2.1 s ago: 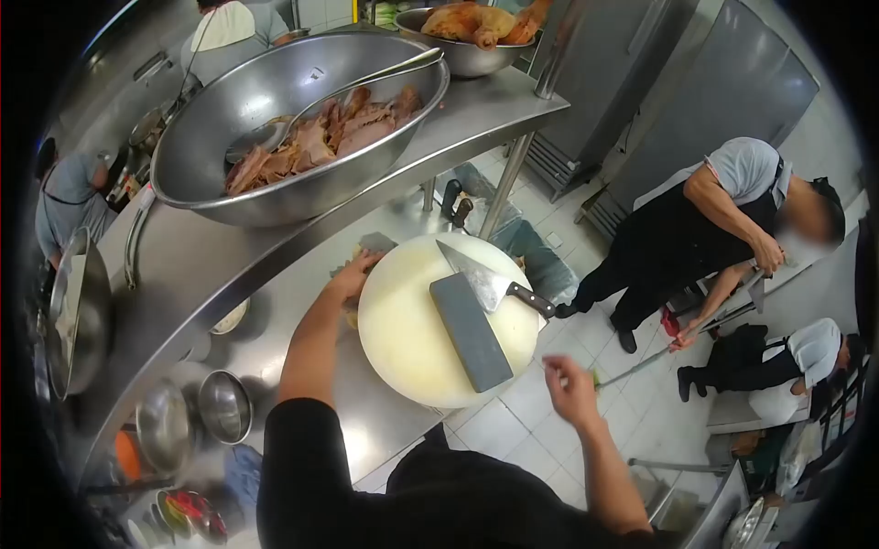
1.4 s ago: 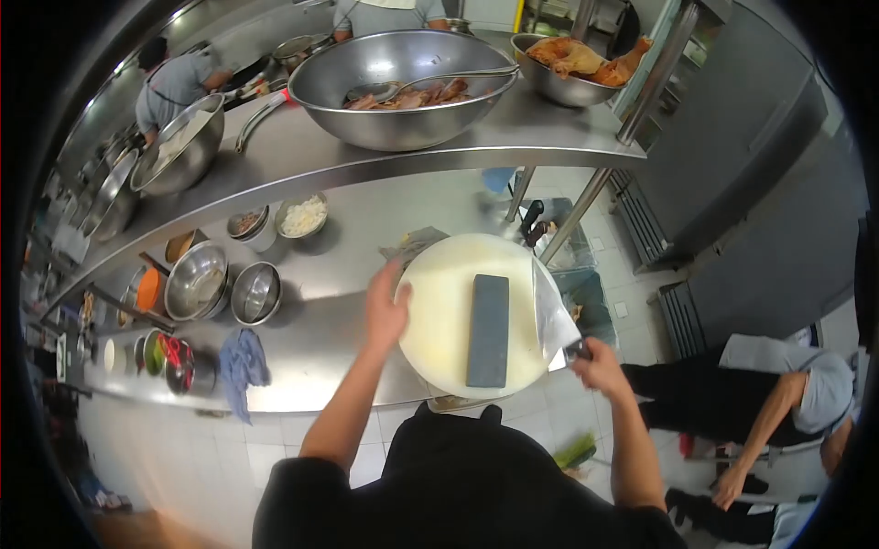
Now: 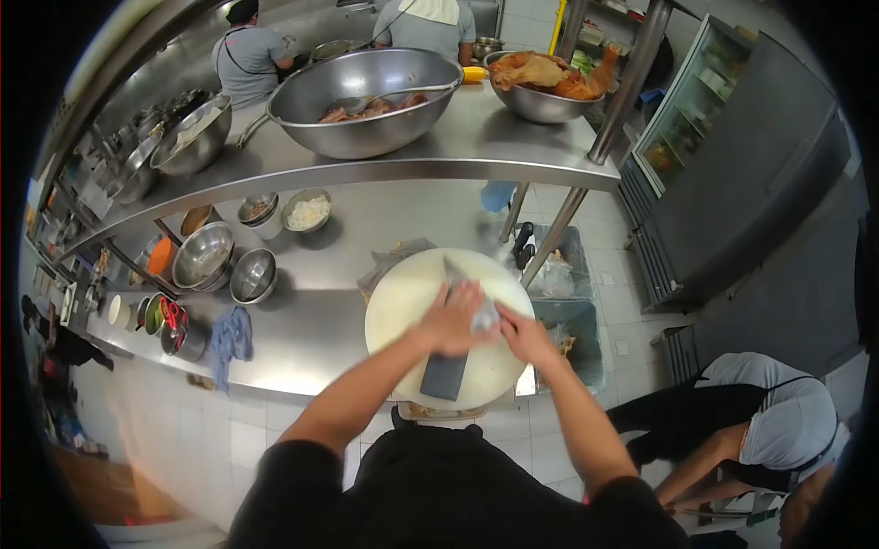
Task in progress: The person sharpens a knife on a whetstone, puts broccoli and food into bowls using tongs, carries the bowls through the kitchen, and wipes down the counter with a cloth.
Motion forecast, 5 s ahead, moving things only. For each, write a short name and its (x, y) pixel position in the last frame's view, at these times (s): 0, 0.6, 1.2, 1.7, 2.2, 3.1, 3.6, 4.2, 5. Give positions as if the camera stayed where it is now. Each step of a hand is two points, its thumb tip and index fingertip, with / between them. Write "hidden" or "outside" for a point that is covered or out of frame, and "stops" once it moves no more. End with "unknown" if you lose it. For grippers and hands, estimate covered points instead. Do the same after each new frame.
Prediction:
wide-bladed knife with black handle: (479, 310) (481, 316) (491, 405) (485, 376) (474, 355) (489, 385) (501, 345) (502, 380) (501, 348)
left hand: (496, 335)/(477, 292) (499, 345)/(482, 298) (495, 447)/(489, 388) (492, 412)/(479, 355) (486, 388)/(470, 333) (498, 417)/(486, 361) (515, 375)/(499, 325) (515, 413)/(500, 357) (514, 378)/(500, 324)
right hand: (501, 324)/(499, 305) (500, 339)/(499, 318) (515, 409)/(512, 384) (505, 388)/(501, 362) (492, 368)/(490, 342) (509, 389)/(505, 365) (519, 356)/(516, 338) (520, 395)/(516, 371) (518, 364)/(518, 344)

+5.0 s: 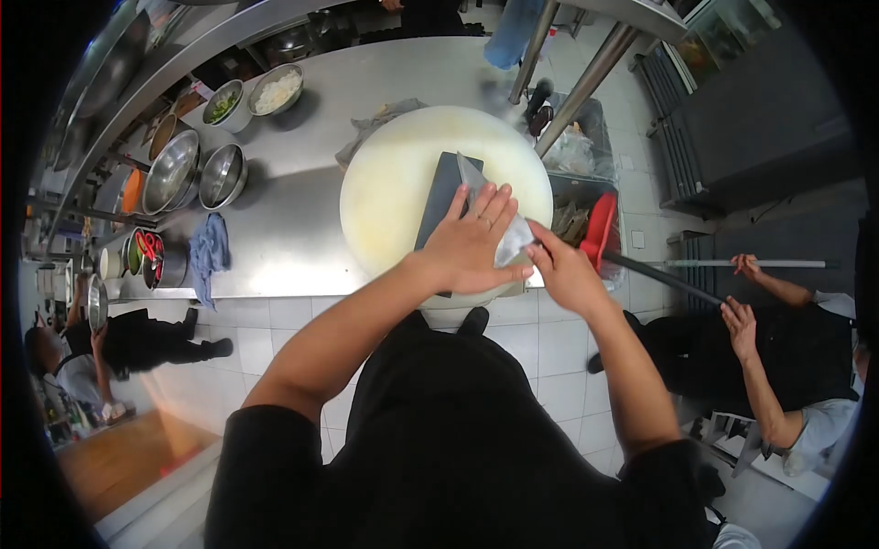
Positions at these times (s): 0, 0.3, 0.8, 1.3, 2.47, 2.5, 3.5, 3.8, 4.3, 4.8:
wide-bladed knife with black handle: (510, 231) (502, 277) (506, 308) (506, 309) (484, 189) (492, 200) (488, 235) (491, 186) (488, 171) (461, 173)
left hand: (526, 272)/(509, 198) (516, 327)/(503, 248) (516, 364)/(506, 283) (516, 364)/(503, 280) (481, 240)/(464, 185) (482, 252)/(466, 196) (471, 273)/(464, 203) (483, 218)/(470, 160) (483, 213)/(463, 157) (463, 219)/(433, 164)
right hand: (531, 253)/(533, 225) (524, 300)/(525, 269) (532, 317)/(529, 286) (532, 325)/(528, 292) (534, 253)/(516, 207) (529, 267)/(512, 220) (497, 305)/(492, 251) (502, 256)/(499, 202) (501, 235)/(493, 184) (498, 236)/(493, 181)

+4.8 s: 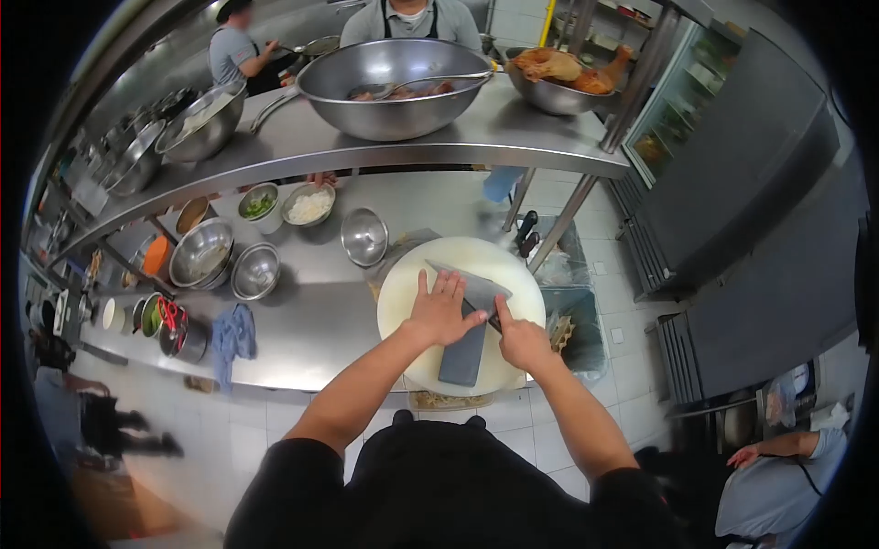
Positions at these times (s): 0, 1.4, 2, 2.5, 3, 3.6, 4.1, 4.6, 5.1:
wide-bladed knife with black handle: (479, 291) (497, 297) (511, 381) (475, 365) (466, 360) (491, 302) (523, 311) (483, 290) (474, 302)
left hand: (483, 324)/(458, 284) (497, 327)/(476, 283) (506, 422)/(495, 361) (479, 402)/(454, 347) (471, 403)/(442, 352) (492, 332)/(469, 287) (524, 335)/(506, 291) (486, 312)/(462, 271) (477, 334)/(451, 291)
right hand: (507, 337)/(502, 296) (527, 337)/(516, 297) (532, 421)/(537, 378) (513, 392)/(498, 350) (510, 383)/(482, 350) (521, 341)/(511, 299) (543, 363)/(543, 319) (507, 337)/(499, 294) (511, 340)/(488, 299)

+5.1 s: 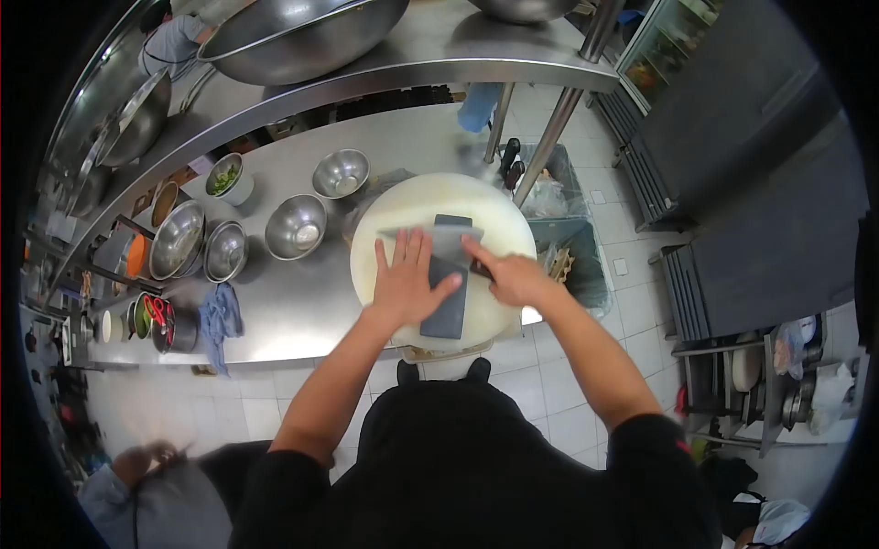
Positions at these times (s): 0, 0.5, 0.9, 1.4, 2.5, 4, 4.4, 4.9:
wide-bladed knife with black handle: (450, 246) (472, 247) (509, 247) (451, 227) (485, 282) (452, 315) (500, 283) (499, 324)
left hand: (456, 281)/(423, 235) (478, 280)/(451, 231) (506, 283)/(492, 231) (456, 263)/(428, 216) (485, 324)/(463, 267) (458, 364)/(431, 306) (494, 329)/(477, 274) (494, 373)/(479, 308)
right hand: (497, 284)/(466, 240) (510, 291)/(493, 247) (527, 306)/(527, 251) (489, 277)/(471, 223) (521, 333)/(507, 281) (505, 339)/(473, 301) (540, 331)/(520, 280) (537, 378)/(525, 322)

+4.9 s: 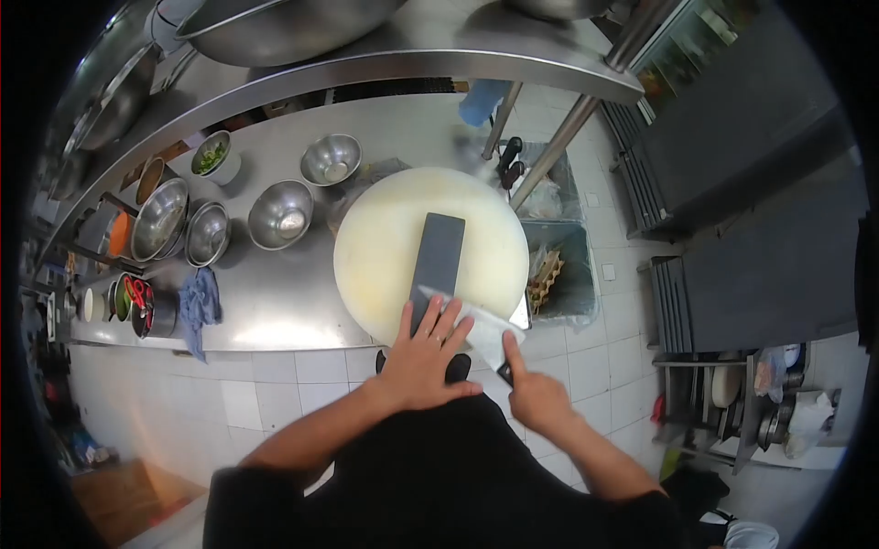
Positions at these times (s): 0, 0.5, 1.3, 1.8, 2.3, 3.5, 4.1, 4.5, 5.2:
wide-bladed knife with black handle: (486, 335) (432, 323) (490, 275) (480, 305) (429, 291) (451, 230) (431, 288) (465, 259) (437, 284)
left hand: (478, 387)/(467, 318) (439, 372)/(405, 308) (484, 314)/(467, 251) (476, 349)/(456, 281) (438, 340)/(404, 281) (459, 276)/(435, 223) (436, 337)/(404, 279) (462, 297)/(441, 241) (438, 331)/(411, 272)
right hand: (521, 391)/(513, 334) (483, 345)/(452, 297) (522, 327)/(511, 269) (510, 362)/(507, 301) (489, 339)/(455, 285) (488, 287)/(475, 229) (486, 331)/(453, 280) (504, 311)/(488, 253) (481, 334)/(463, 276)

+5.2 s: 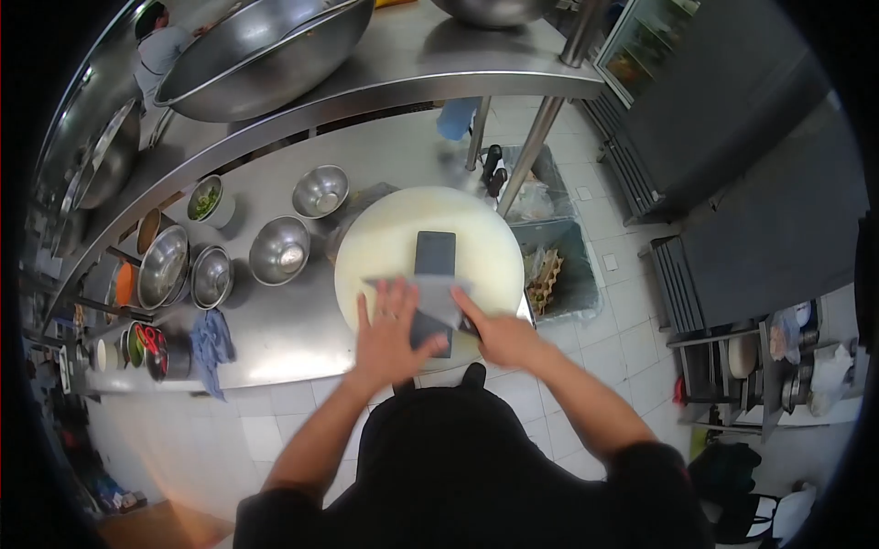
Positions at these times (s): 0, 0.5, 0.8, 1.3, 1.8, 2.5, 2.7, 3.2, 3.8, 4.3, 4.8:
wide-bladed knife with black handle: (435, 299) (446, 304) (480, 332) (460, 328) (445, 315) (491, 302) (455, 310) (442, 291) (499, 286) (441, 292) (458, 288)
left hand: (441, 344)/(409, 291) (451, 347)/(419, 292) (480, 374)/(457, 316) (463, 362)/(437, 309) (451, 360)/(419, 306) (485, 338)/(468, 279) (453, 347)/(430, 292) (444, 328)/(418, 279) (497, 316)/(479, 266) (443, 326)/(415, 275) (464, 325)/(431, 271)
right hand: (484, 341)/(459, 288) (497, 342)/(466, 291) (520, 379)/(502, 325) (504, 369)/(483, 316) (498, 353)/(466, 306) (524, 355)/(514, 298) (497, 354)/(479, 299) (492, 332)/(463, 282) (530, 336)/(524, 282) (483, 332)/(460, 281) (501, 333)/(478, 278)

